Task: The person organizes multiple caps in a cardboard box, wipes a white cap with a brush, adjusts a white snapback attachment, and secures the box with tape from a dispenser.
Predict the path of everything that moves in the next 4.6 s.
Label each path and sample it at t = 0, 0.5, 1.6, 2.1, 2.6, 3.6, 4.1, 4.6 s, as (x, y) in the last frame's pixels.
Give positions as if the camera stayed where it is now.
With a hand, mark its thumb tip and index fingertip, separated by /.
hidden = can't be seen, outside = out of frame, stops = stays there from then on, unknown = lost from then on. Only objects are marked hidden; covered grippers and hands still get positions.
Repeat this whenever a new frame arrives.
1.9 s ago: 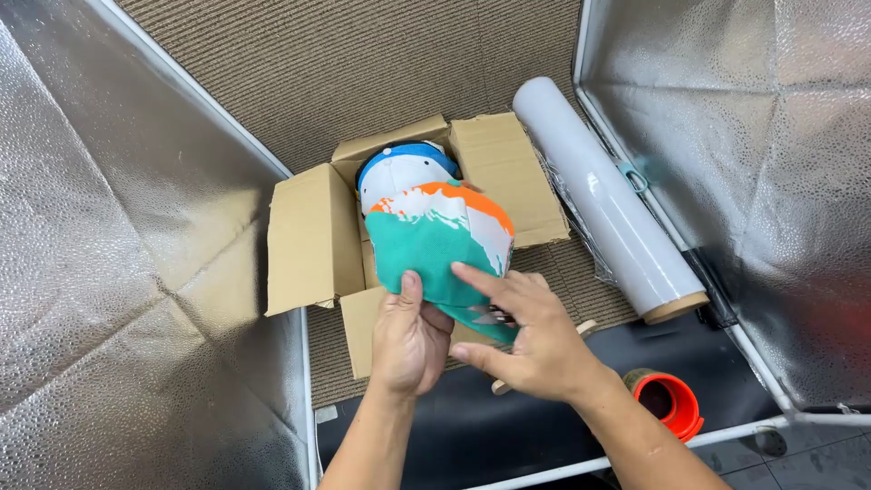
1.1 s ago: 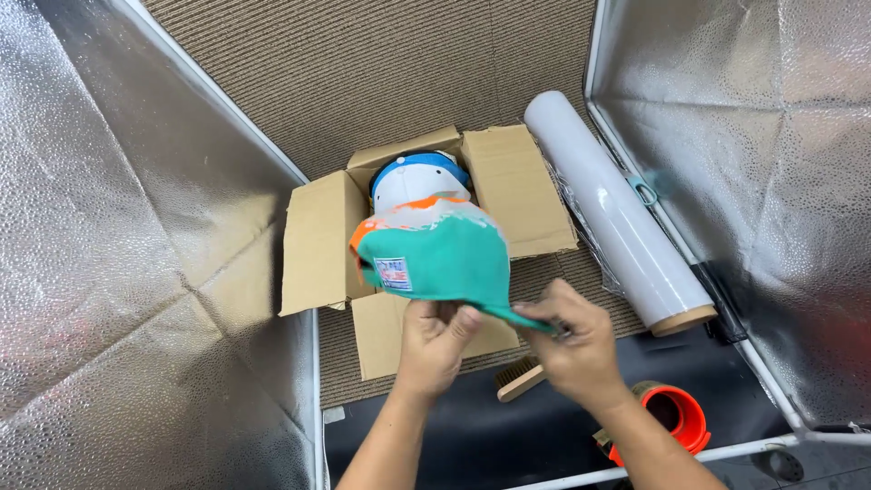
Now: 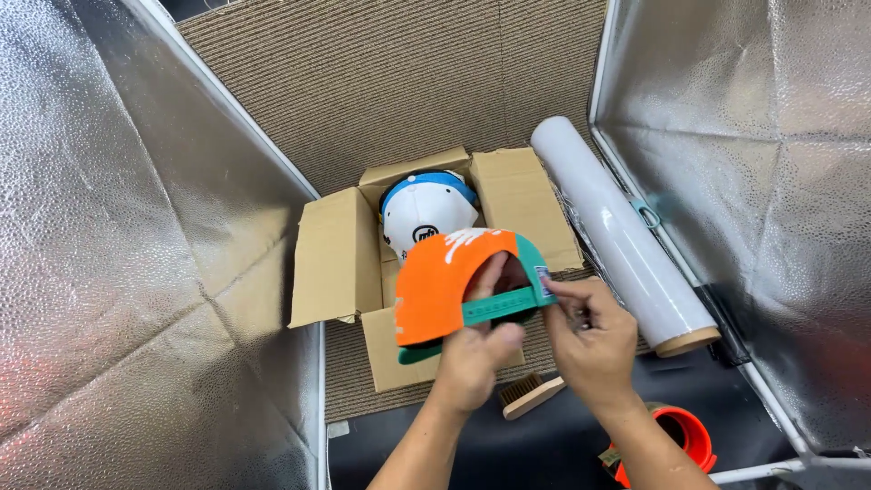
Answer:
teal, orange and white Dolphins cap: (465, 289) (475, 301) (472, 302) (495, 271) (452, 302) (456, 331) (444, 314) (435, 305)
black thread snips: (582, 320) (601, 311) (544, 345) (589, 275) (570, 253) (583, 263) (574, 264) (548, 296)
left hand: (518, 326)/(504, 259) (487, 300)/(470, 264) (533, 327)/(545, 306) (459, 326)/(413, 345) (359, 259)/(372, 257) (359, 288)/(368, 279) (351, 299)/(368, 274) (344, 328)/(342, 300)
right hand: (553, 299)/(546, 285) (574, 314)/(566, 300) (505, 347)/(511, 309) (556, 261)/(556, 278) (541, 261)/(539, 255) (548, 261)/(548, 267) (541, 261)/(534, 259) (511, 303)/(522, 259)

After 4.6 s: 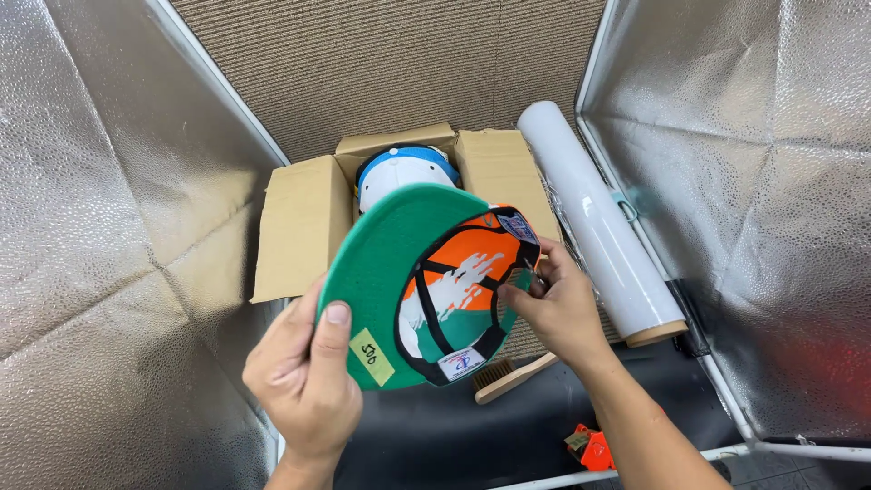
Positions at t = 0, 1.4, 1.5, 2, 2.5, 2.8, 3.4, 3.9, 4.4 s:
teal, orange and white Dolphins cap: (429, 286) (426, 227) (426, 221) (427, 222) (411, 194) (413, 205) (422, 213) (387, 216) (393, 216)
black thread snips: (540, 282) (537, 193) (532, 182) (532, 181) (516, 237) (521, 240) (525, 248) (631, 367) (672, 396)
left hand: (334, 306)/(332, 275) (337, 263)/(329, 250) (350, 272)/(333, 248) (361, 284)/(348, 250) (383, 291)/(411, 271) (396, 290)/(345, 253) (399, 296)/(375, 254) (389, 291)/(358, 265) (393, 291)/(369, 265)
right hand: (502, 288)/(516, 243) (503, 189)/(511, 183) (500, 178)/(507, 173) (497, 177)/(505, 167) (474, 227)/(484, 208) (479, 255)/(488, 228) (486, 260)/(499, 231) (622, 373)/(615, 368) (686, 409)/(673, 375)

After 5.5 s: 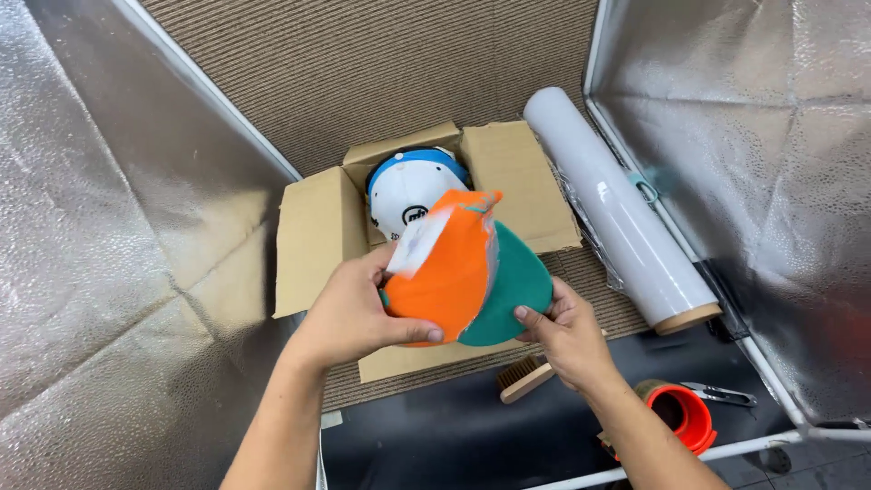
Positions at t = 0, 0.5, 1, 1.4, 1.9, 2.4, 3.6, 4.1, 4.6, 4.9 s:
teal, orange and white Dolphins cap: (460, 272) (480, 303) (471, 281) (463, 264) (408, 221) (422, 215) (441, 245) (491, 150) (428, 99) (399, 170)
nested stack of white, blue and black caps: (415, 191) (415, 191) (415, 191) (415, 191) (415, 191) (415, 191) (415, 191) (421, 183) (405, 145) (390, 152)
left hand: (440, 340)/(432, 255) (440, 345)/(452, 290) (426, 304)/(420, 269) (423, 305)/(356, 267) (384, 282)/(411, 262) (385, 291)/(425, 263) (427, 237)/(432, 240) (429, 153)/(400, 148) (448, 230)/(439, 190) (444, 249)/(433, 205)
right hand: (516, 307)/(518, 281) (571, 322)/(513, 282) (557, 288)/(514, 261) (518, 291)/(500, 265) (449, 264)/(466, 250) (452, 323)/(451, 283) (446, 255)/(438, 194) (516, 160)/(526, 152) (431, 109)/(428, 108) (412, 161)/(413, 164)

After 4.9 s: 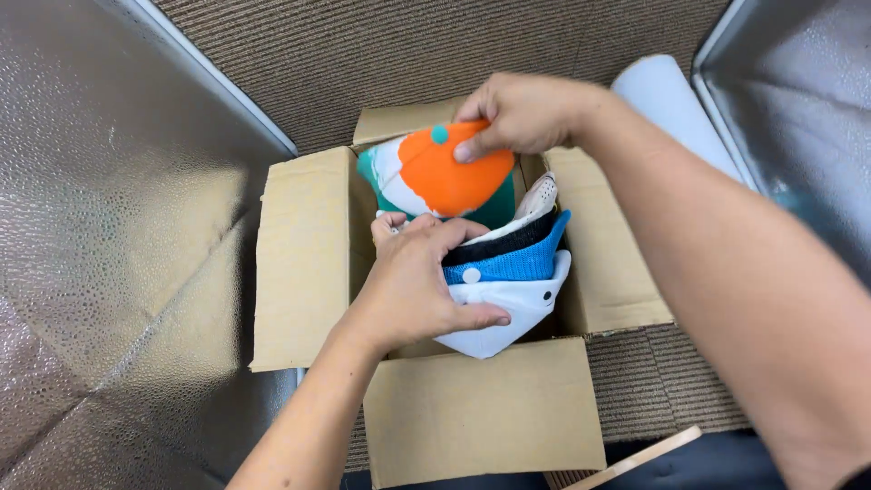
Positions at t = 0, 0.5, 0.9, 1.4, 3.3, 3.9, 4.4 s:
teal, orange and white Dolphins cap: (438, 174) (448, 157) (442, 148) (460, 140) hidden hidden hidden
nested stack of white, blue and black caps: (501, 275) (477, 263) (471, 248) (473, 244) hidden hidden hidden
left hand: (508, 324)/(491, 242) (496, 268)/(458, 210) (495, 304)/(465, 191) (481, 282)/(466, 187) unknown
right hand: (459, 159)/(459, 160) (466, 136)/(447, 107) (488, 150)/(476, 137) (512, 222)/(499, 176) outside outside outside

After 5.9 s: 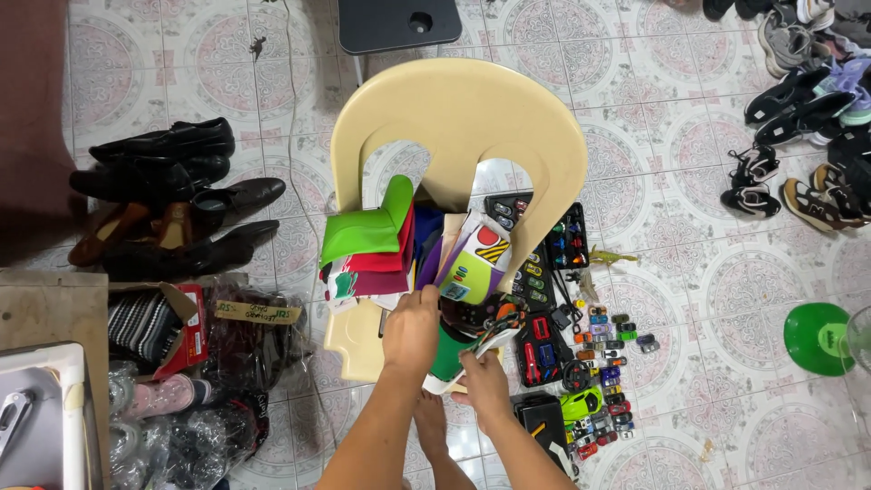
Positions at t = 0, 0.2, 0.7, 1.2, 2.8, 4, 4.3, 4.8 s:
white cap with pink donut brim: hidden hidden (469, 257) (468, 260) outside hidden hidden hidden
bunch of caps with green, white and yellow brims: (474, 333) (474, 333) (481, 329) (487, 325) (430, 324) hidden hidden hidden
bunch of purple and beige caps: (463, 259) (462, 261) (440, 264) (435, 267) (417, 282) hidden hidden hidden
left hand: (433, 313)/(430, 301) (425, 304)/(420, 295) (431, 342)/(439, 330) (452, 348)/(458, 329) outside outside unknown
right hand: (464, 351)/(468, 365) (473, 344)/(475, 358) (476, 350)/(487, 337) (469, 325)/(489, 333) (419, 357)/(445, 330) unknown

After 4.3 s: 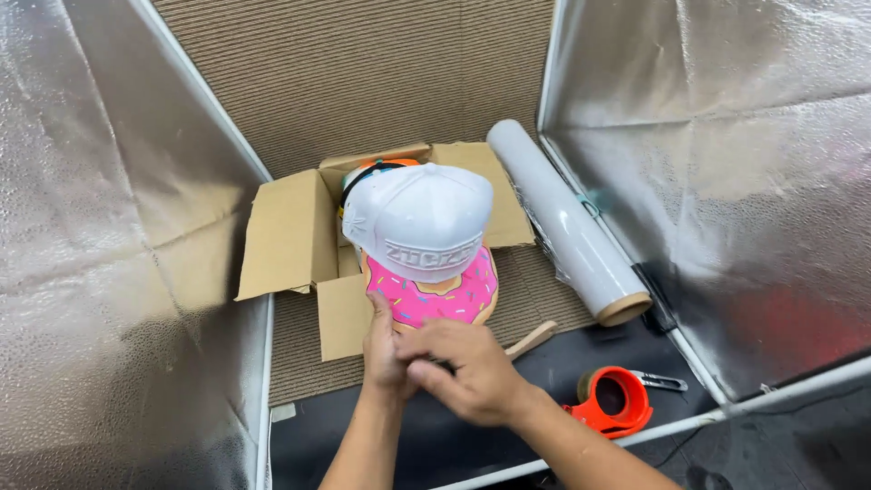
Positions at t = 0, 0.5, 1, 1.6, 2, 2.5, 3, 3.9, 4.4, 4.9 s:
white cap with pink donut brim: (425, 245) (415, 249) (383, 247) (394, 261) (403, 261) (387, 260) (385, 255) (391, 256) (377, 244) (393, 236)
wooden hand brush: (524, 343) (524, 343) (534, 279) (444, 284) (426, 262) (443, 214) (433, 324) (423, 164) (518, 276) hidden
left hand: (369, 291)/(412, 276) (358, 291)/(397, 264) (351, 293)/(377, 266) (334, 296)/(385, 260) (334, 281)/(391, 255) (312, 280)/(360, 255) (319, 282)/(359, 256) (318, 277)/(377, 248) (308, 268)/(355, 240) (381, 260)/(384, 222)
right hand: (413, 367)/(398, 356) (507, 309)/(502, 300) (539, 302)/(536, 313) (454, 295)/(487, 298) (418, 289)/(451, 263) (444, 226)/(472, 228) (433, 337)/(464, 334) (444, 177)/(474, 207) (524, 301)/(536, 302) (444, 288)/(433, 264)

